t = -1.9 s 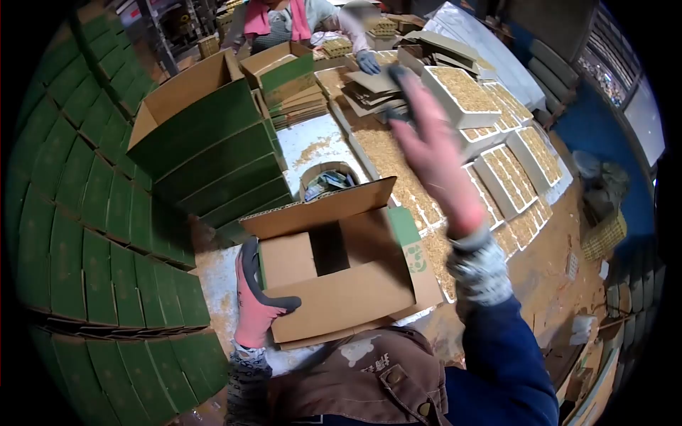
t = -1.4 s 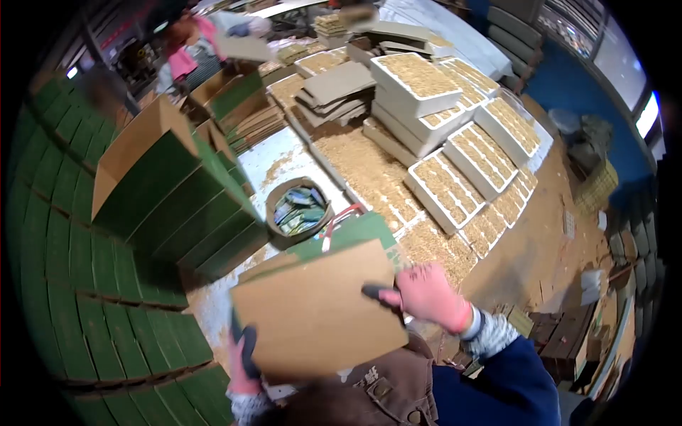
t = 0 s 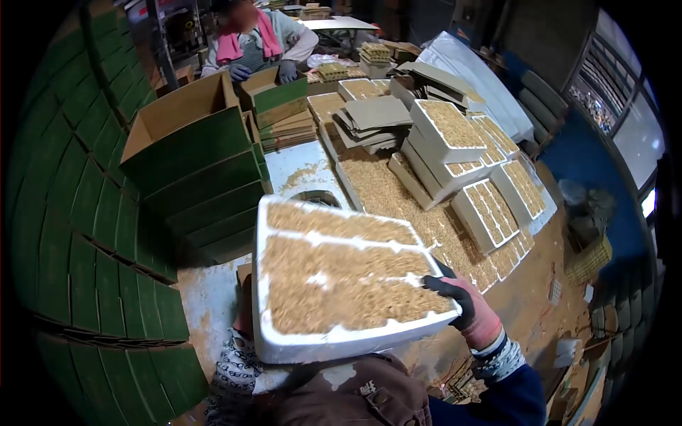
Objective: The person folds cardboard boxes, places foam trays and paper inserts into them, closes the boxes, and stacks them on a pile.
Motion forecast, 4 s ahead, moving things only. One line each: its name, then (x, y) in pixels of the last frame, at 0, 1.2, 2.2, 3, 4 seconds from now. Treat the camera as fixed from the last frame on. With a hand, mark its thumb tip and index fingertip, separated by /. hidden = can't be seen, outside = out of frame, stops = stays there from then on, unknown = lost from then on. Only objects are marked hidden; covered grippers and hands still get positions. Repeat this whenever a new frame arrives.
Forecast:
green and brown cardboard box: (244, 298) (346, 300) (346, 300) (346, 294) (330, 303)
white foam tray with husks: (346, 277) (332, 294) (332, 294) hidden hidden
brown cardboard insert sheet: hidden hidden (403, 168) (343, 281) (333, 305)
stack of cardboard sheets: (375, 122) (372, 118) (377, 197) stops
left hand: (274, 283)/(272, 269) (305, 227)/(303, 220) (297, 217)/(293, 206) (285, 310)/(266, 281) (301, 328)/(289, 307)
right hand: (431, 304)/(423, 280) (352, 138)/(346, 117) (436, 188)/(428, 173) (400, 289)/(400, 273) (379, 284)/(375, 279)

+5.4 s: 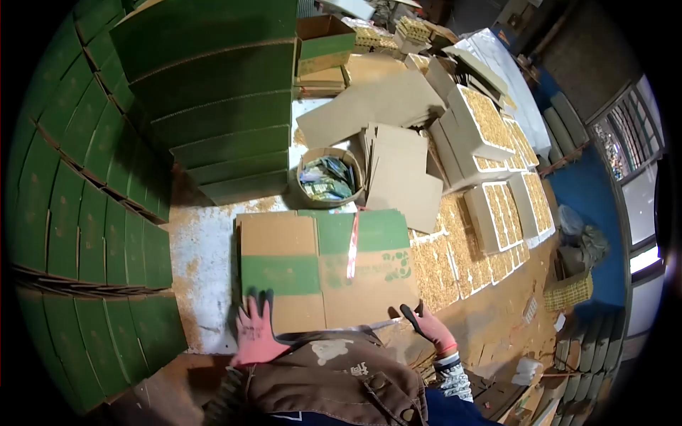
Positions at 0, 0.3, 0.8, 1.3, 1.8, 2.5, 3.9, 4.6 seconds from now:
green and brown cardboard box: (325, 272) (386, 299) (338, 255) (331, 269) (308, 270) (320, 254) (342, 293) (350, 293)
white foam tray with husks: (435, 272) (435, 272) (435, 272) (435, 272) (435, 272) (489, 258) (339, 288) hidden
brown cardboard insert sheet: hidden hidden hidden hidden (430, 203) (430, 203) (401, 195) (362, 270)
left hand: (283, 341)/(258, 294) (312, 402)/(309, 358) (310, 351)/(318, 317) (294, 270)/(271, 241) (260, 249)/(252, 219) (267, 224)/(259, 207) (314, 184)/(311, 175) (318, 292)/(311, 246)
right hand: (411, 308)/(418, 295) (470, 255)/(478, 234) (350, 296)/(334, 264) (389, 257)/(426, 226) (424, 307)/(443, 304) (505, 305)/(512, 294) (441, 194)/(439, 179) (398, 310)/(389, 305)

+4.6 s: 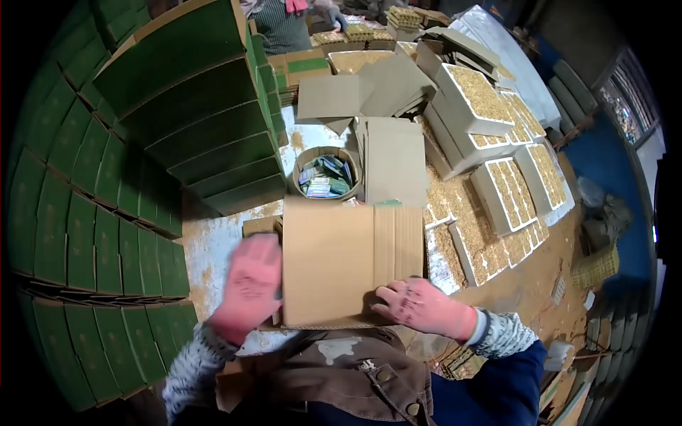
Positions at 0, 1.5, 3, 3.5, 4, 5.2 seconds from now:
green and brown cardboard box: (346, 288) outside (165, 8) stops
green and brown cardboard box: hidden (291, 277) hidden hidden (345, 272) (342, 255)
white foam tray with husks: (474, 98) (474, 98) (474, 98) (474, 98) (474, 98) (432, 108)
left hand: (299, 287)/(287, 243) (122, 120)/(112, 123) unknown
right hand: (387, 302)/(377, 298) (454, 51)/(433, 41) unknown

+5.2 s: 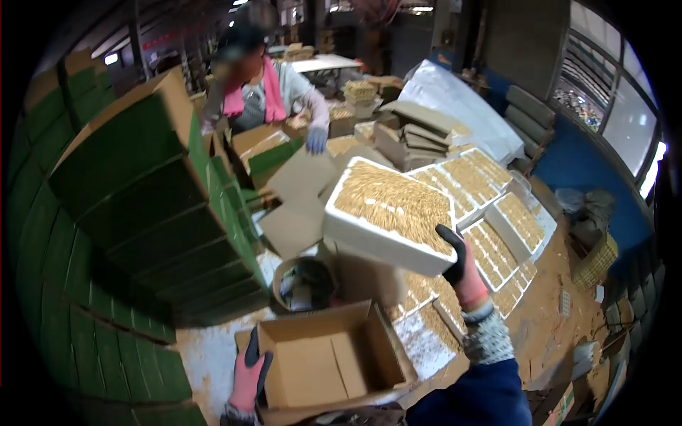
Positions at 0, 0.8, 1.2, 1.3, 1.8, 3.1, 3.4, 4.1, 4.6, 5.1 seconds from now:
green and brown cardboard box: (330, 360) (327, 369) (328, 371) (328, 371) (328, 371) (322, 75) (133, 64) hidden hidden (39, 152)
green and brown cardboard box: hidden hidden hidden hidden hidden outside outside (317, 374) (337, 373) (363, 383)
white foam tray with husks: (391, 213) (324, 369) (327, 371) (327, 371) (327, 371) hidden hidden hidden hidden hidden
brown cardboard insert sheet: (368, 277) (368, 277) (367, 258) (365, 257) (374, 242) hidden hidden hidden hidden hidden
left hand: (267, 356)/(264, 340) (264, 384)/(253, 351) (298, 288)/(298, 273) (301, 284)/(303, 274) (295, 335)/(290, 320) (81, 239)/(71, 232) (95, 200)/(95, 189) outside/(260, 404) outside/(307, 401) outside/(308, 422)
right hand: (438, 245)/(434, 229) (370, 375)/(372, 350) (389, 276)/(407, 259) (392, 273)/(403, 259) (397, 301)/(397, 278) (446, 143)/(425, 124) (277, 60)/(249, 50) (399, 374)/(412, 360) (423, 348)/(433, 329) (400, 330)/(421, 302)

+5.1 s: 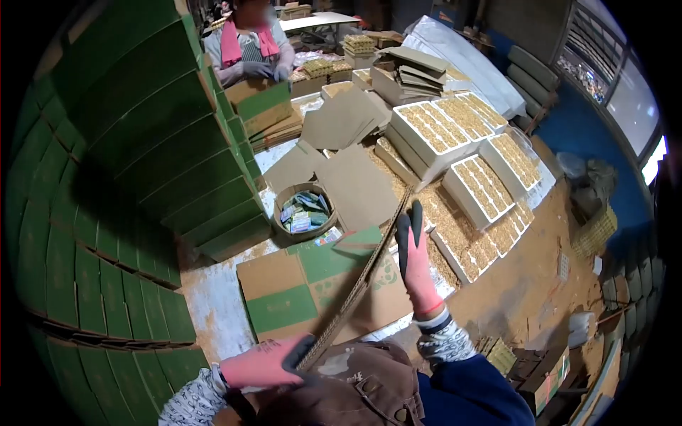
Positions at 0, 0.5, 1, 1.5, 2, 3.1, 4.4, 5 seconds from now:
green and brown cardboard box: (357, 282) (309, 290) (300, 268) (304, 282) (302, 265) (299, 295) (333, 290) (333, 290)
white foam tray with husks: (405, 215) (405, 215) (405, 215) (405, 215) (405, 215) (441, 207) (331, 290) (331, 290)
brown cardboard insert sheet: (357, 189) (357, 189) (357, 189) (357, 189) (357, 189) (357, 189) (347, 181) (365, 151)
left hand: (302, 380)/(304, 339) (275, 328)/(270, 299) (258, 312)/(247, 305) (267, 309)/(246, 268) (217, 311)/(223, 284) (238, 295)/(230, 282) (303, 223)/(287, 206) (278, 214)/(280, 199)
right hand: (394, 236)/(413, 206) (404, 255)/(400, 232) (363, 220)/(372, 187) (313, 203)/(307, 182) (377, 311)/(383, 285) (470, 240)/(472, 231) (377, 203)/(386, 173) (399, 181)/(403, 162)

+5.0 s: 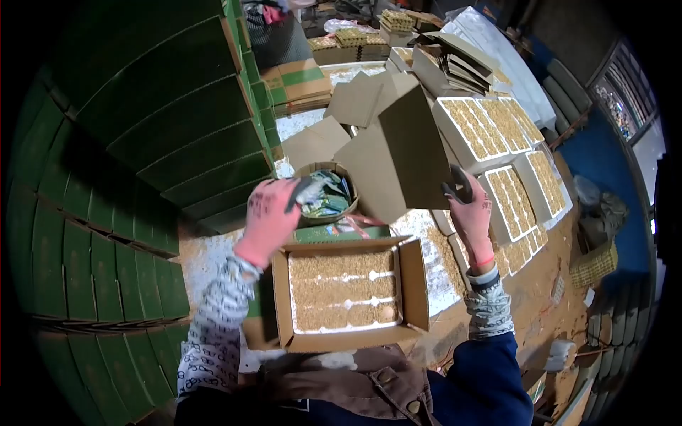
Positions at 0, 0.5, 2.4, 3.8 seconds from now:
green and brown cardboard box: hidden hidden (316, 290) (404, 282)
brown cardboard insert sheet: (416, 149) (339, 298) hidden hidden
left hand: (302, 206)/(307, 187) (280, 310)/(258, 278) (230, 313)/(233, 302) (384, 369)/(395, 315)
right hand: (443, 189)/(451, 169) (393, 325)/(382, 313) (401, 278)/(400, 261) (411, 282)/(394, 258)

